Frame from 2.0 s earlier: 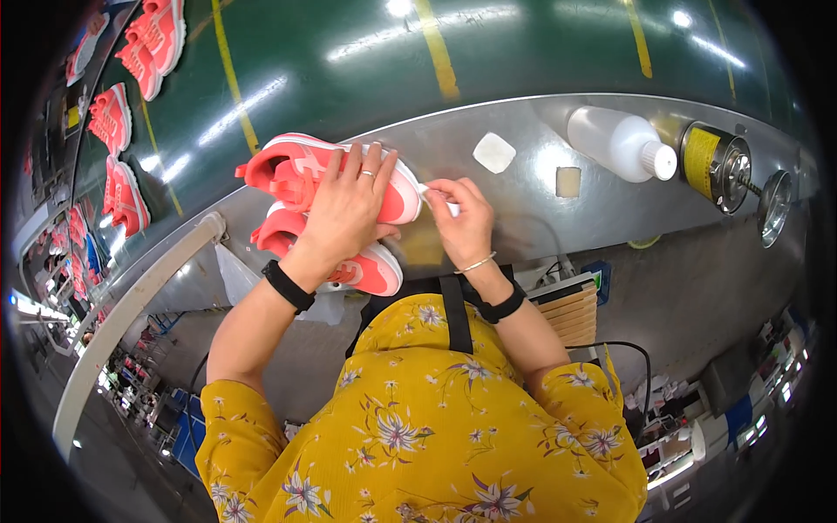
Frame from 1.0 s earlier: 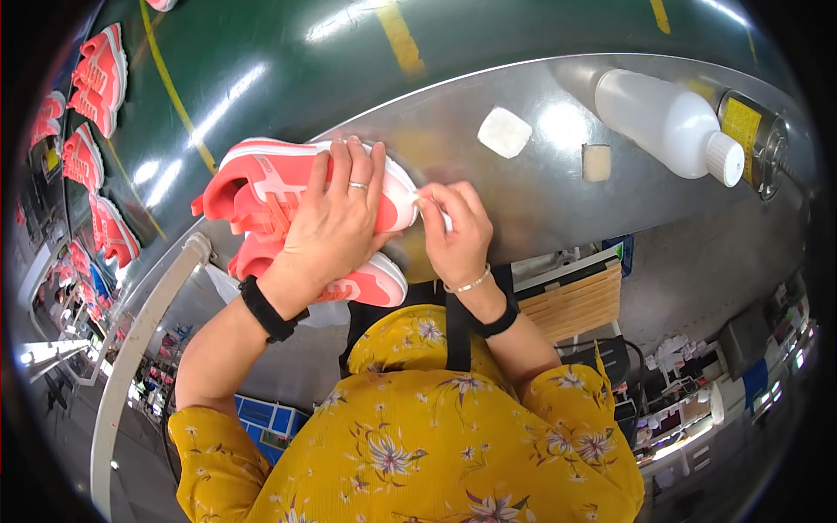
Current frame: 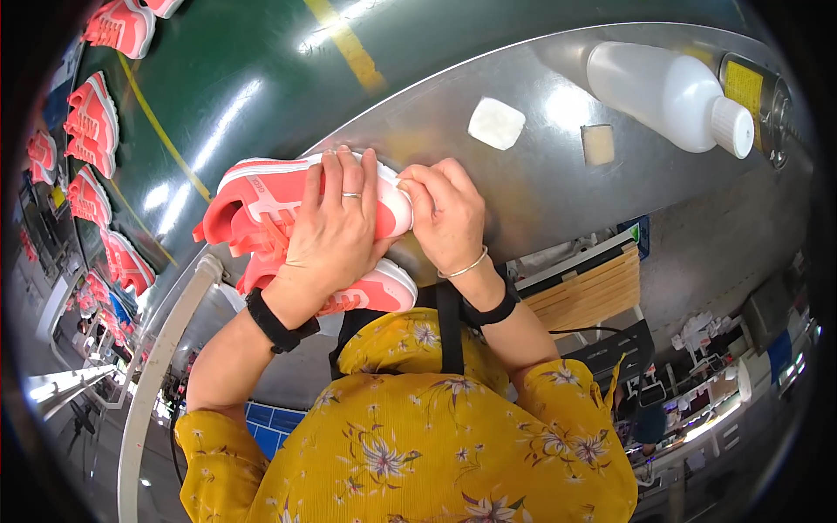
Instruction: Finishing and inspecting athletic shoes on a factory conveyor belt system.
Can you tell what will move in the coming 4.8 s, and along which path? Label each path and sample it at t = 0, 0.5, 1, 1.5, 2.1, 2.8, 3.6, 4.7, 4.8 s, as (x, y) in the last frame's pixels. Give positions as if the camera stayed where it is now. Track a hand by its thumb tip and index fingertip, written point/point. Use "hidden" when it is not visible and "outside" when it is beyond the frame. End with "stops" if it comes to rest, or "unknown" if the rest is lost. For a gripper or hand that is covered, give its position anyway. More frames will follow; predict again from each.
coral athletic shoe: (303, 205) (305, 205) (303, 205) (308, 202) (305, 204) (305, 203) (281, 186) (274, 209) (275, 204)
small white wiping cloth: (403, 187) (415, 217) (404, 188) (448, 218) (410, 198) (424, 218) (720, 106) (709, 97) (735, 111)
white plastic bottle: (667, 95) (667, 95) (667, 95) (667, 95) (667, 95) (667, 95) (667, 95) (659, 80) (665, 77)
left hand: (391, 227)/(365, 151) (385, 230)/(362, 154) (383, 230)/(364, 151) (387, 229)/(365, 150) (389, 226)/(363, 149) (383, 224)/(363, 148) (349, 194)/(328, 110) (354, 196)/(284, 141) (356, 190)/(287, 133)
right hand: (410, 183)/(409, 176) (421, 210)/(421, 204) (411, 184)/(407, 180) (443, 212)/(445, 202) (417, 196)/(419, 186) (424, 212)/(423, 204) (722, 102)/(735, 87) (687, 84)/(717, 79) (707, 84)/(733, 84)

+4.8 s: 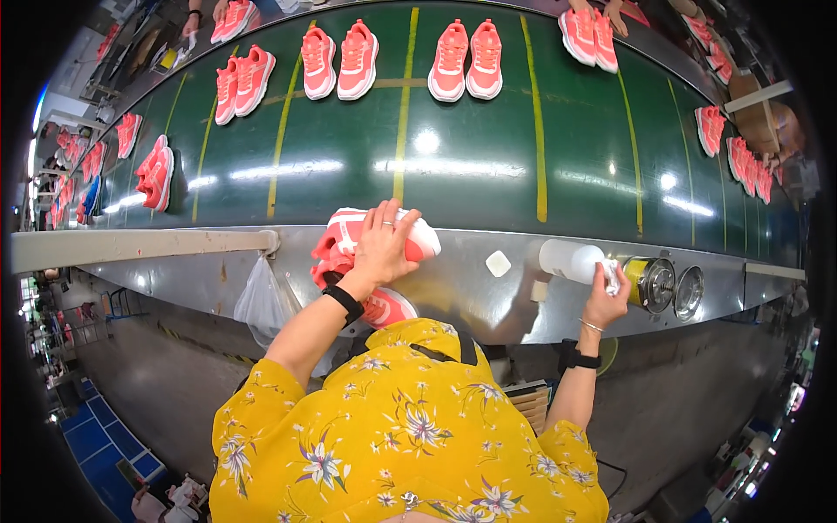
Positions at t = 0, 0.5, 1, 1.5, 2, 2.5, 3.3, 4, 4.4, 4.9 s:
coral athletic shoe: (377, 237) (390, 241) (393, 239) (399, 237) (407, 235) (409, 232) (410, 232) (411, 232) (412, 235) (412, 239)
small white wiping cloth: (611, 276) (604, 270) (606, 266) (619, 263) (594, 266) (606, 262) (475, 245) (478, 244) (481, 248) (489, 250)
white plastic bottle: (575, 261) (591, 232) (586, 238) (579, 249) stops
left hand: (414, 260)/(416, 212) (430, 263)/(445, 225) (434, 265)/(447, 223) (437, 267)/(450, 222) (440, 262)/(453, 214) (440, 257)/(452, 212) unknown
right hand: (596, 264)/(613, 263) (617, 255)/(608, 247) (619, 253)/(612, 239) (609, 253)/(625, 252) (587, 258)/(602, 255) (600, 266)/(607, 261) (473, 243)/(475, 237) (473, 242)/(476, 235) (475, 242)/(479, 235) (486, 242)/(483, 241)

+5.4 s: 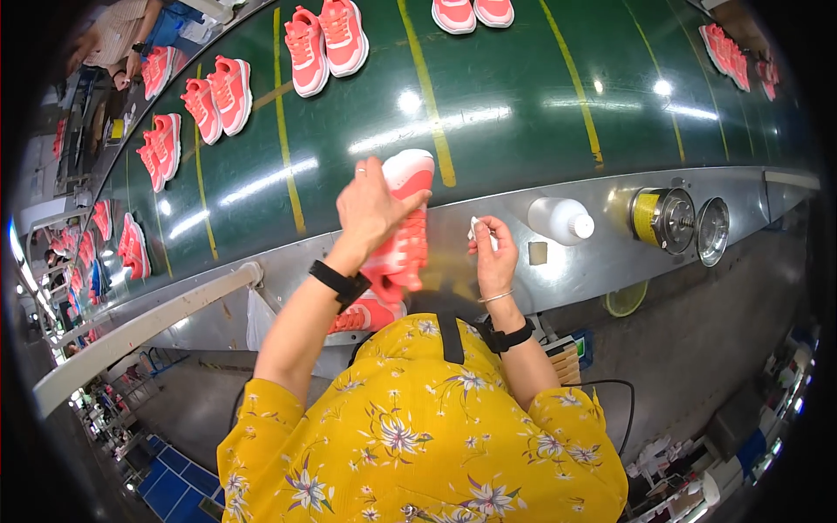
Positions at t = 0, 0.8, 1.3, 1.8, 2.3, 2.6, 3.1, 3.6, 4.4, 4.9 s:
coral athletic shoe: (399, 225) (417, 235) (419, 227) (419, 227) (420, 226) (420, 226) (421, 227) (422, 226) (421, 229) (427, 217)
small white wiping cloth: (480, 231) (425, 199) (431, 189) (433, 204) (434, 193) (432, 193) (435, 201) (436, 204) (432, 195) (477, 202)
left hand: (425, 197)/(379, 170) (424, 225)/(397, 198) (434, 234)/(401, 200) (434, 236)/(403, 202) (438, 236)/(404, 203) (440, 236)/(406, 203) (439, 237)/(406, 203) (440, 236)/(406, 202) (437, 236)/(405, 203) (411, 188)/(395, 170)
right hand: (478, 224)/(476, 221) (412, 193)/(413, 189) (418, 179)/(418, 176) (419, 193)/(420, 189) (422, 184)/(423, 182) (421, 182)/(423, 181) (422, 185)/(422, 181) (423, 191)/(423, 188) (422, 183)/(421, 180) (474, 190)/(471, 187)

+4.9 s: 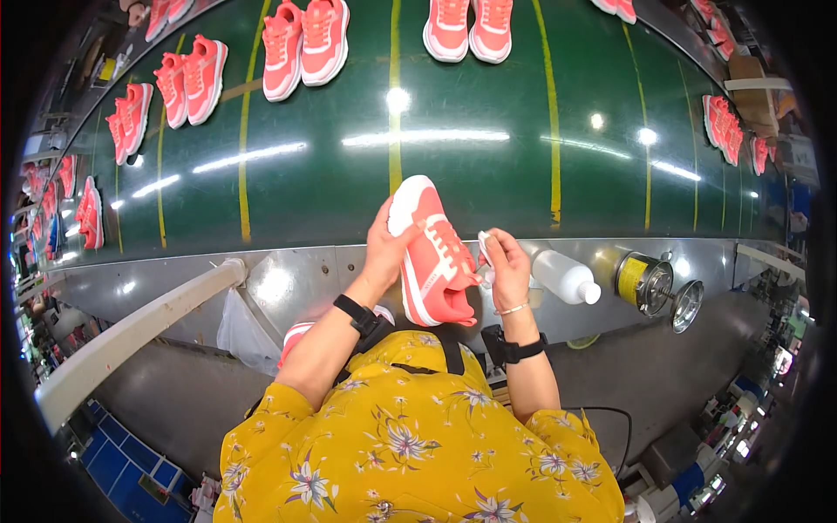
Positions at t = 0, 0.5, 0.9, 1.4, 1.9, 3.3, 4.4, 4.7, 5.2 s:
coral athletic shoe: (432, 254) (380, 374) (376, 408) (364, 414) (287, 388) (272, 344) (158, 297) stops
coral athletic shoe: (307, 337) (307, 337) (307, 337) (307, 337) (344, 335) (322, 347) (232, 275) stops
small white wiping cloth: (485, 248) (494, 316) (462, 315) (448, 304) (461, 312) stops
left hand: (422, 222)/(404, 195) (391, 368)/(420, 315) (388, 400)/(415, 358) (382, 406)/(395, 362) (252, 363)/(254, 340) (306, 371)/(292, 355) (171, 219)/(166, 195) (197, 119)/(180, 89) (202, 70)/(187, 51)
right hand: (487, 238)/(483, 233) (483, 309)/(481, 302) (455, 308)/(456, 304) (446, 303)/(447, 289) (349, 354)/(319, 323) (394, 290)/(388, 283) (137, 397)/(110, 331) (132, 404)/(107, 369) (139, 306)/(142, 261)

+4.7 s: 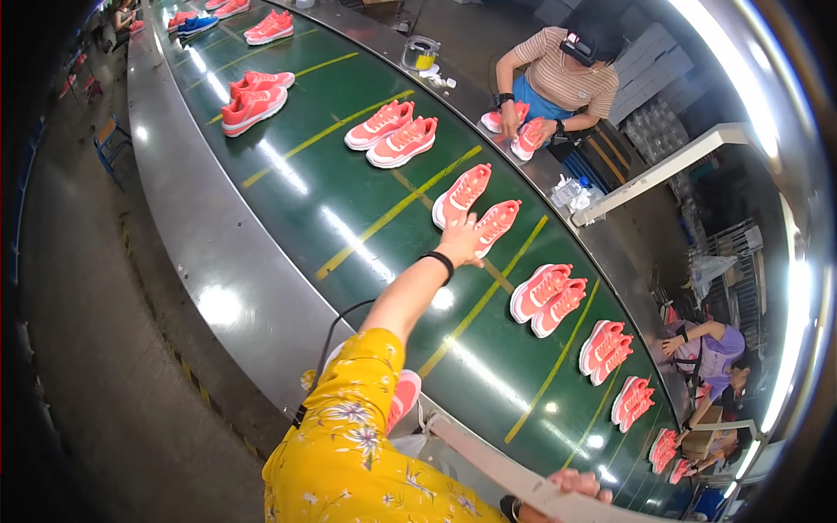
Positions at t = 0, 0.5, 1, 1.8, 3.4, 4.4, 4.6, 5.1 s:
pair of coral athletic shoes: (476, 212) (463, 199) (460, 212) (320, 445) (412, 457) (436, 448) (448, 441) (450, 450)
coral athletic shoe: (539, 292) (539, 292) (539, 292) (539, 292) (539, 292) (522, 288) (534, 335) (508, 457)
coral athletic shoe: (558, 307) (558, 307) (558, 307) (558, 307) (558, 307) (490, 308) (504, 345) (480, 453)
left hand: (479, 269)/(489, 228) (492, 223)/(496, 189) (480, 229)/(478, 205) (327, 485)/(329, 461) (408, 506)/(410, 495) (437, 500)/(437, 489) (458, 487)/(450, 478) (475, 494)/(472, 480)
right hand: outside/(604, 490) (547, 454)/(586, 436) (551, 482)/(585, 456) (509, 491)/(535, 457) (538, 246)/(535, 230) (511, 311)/(513, 302) (523, 357)/(526, 349) (479, 481)/(492, 465)

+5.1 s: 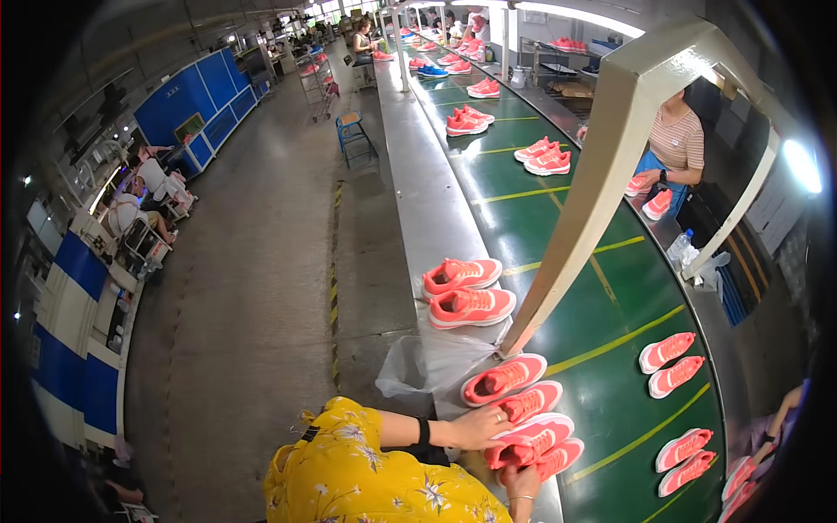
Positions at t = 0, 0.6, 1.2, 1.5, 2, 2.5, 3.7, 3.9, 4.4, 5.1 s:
small white wiping cloth: (583, 495) (583, 495) (573, 518) (604, 516) (628, 475) (621, 444) (587, 460) (590, 457) (611, 501) (608, 489)
coral athletic shoe: (547, 460) (544, 457) (531, 458) (520, 474) (517, 471) (514, 474) (500, 494) (503, 495) (528, 489) (544, 486)
coral athletic shoe: (528, 441) (511, 432) stops
left hand: (501, 448)/(510, 430) (506, 477)/(516, 473) (485, 482)/(498, 473) (476, 501)/(476, 485) (475, 503)/(470, 488) (476, 507)/(470, 493) (461, 511)/(486, 508) (461, 511)/(486, 507) outside/(481, 517) (465, 448)/(470, 436)
right hand: (507, 465)/(527, 463) (518, 496)/(521, 493) (504, 507)/(517, 503) (532, 500)/(541, 499) (561, 462)/(564, 460) (566, 445)/(566, 444) (554, 492)/(556, 484) (536, 491)/(536, 483) (547, 513)/(554, 510) (511, 483)/(524, 477)

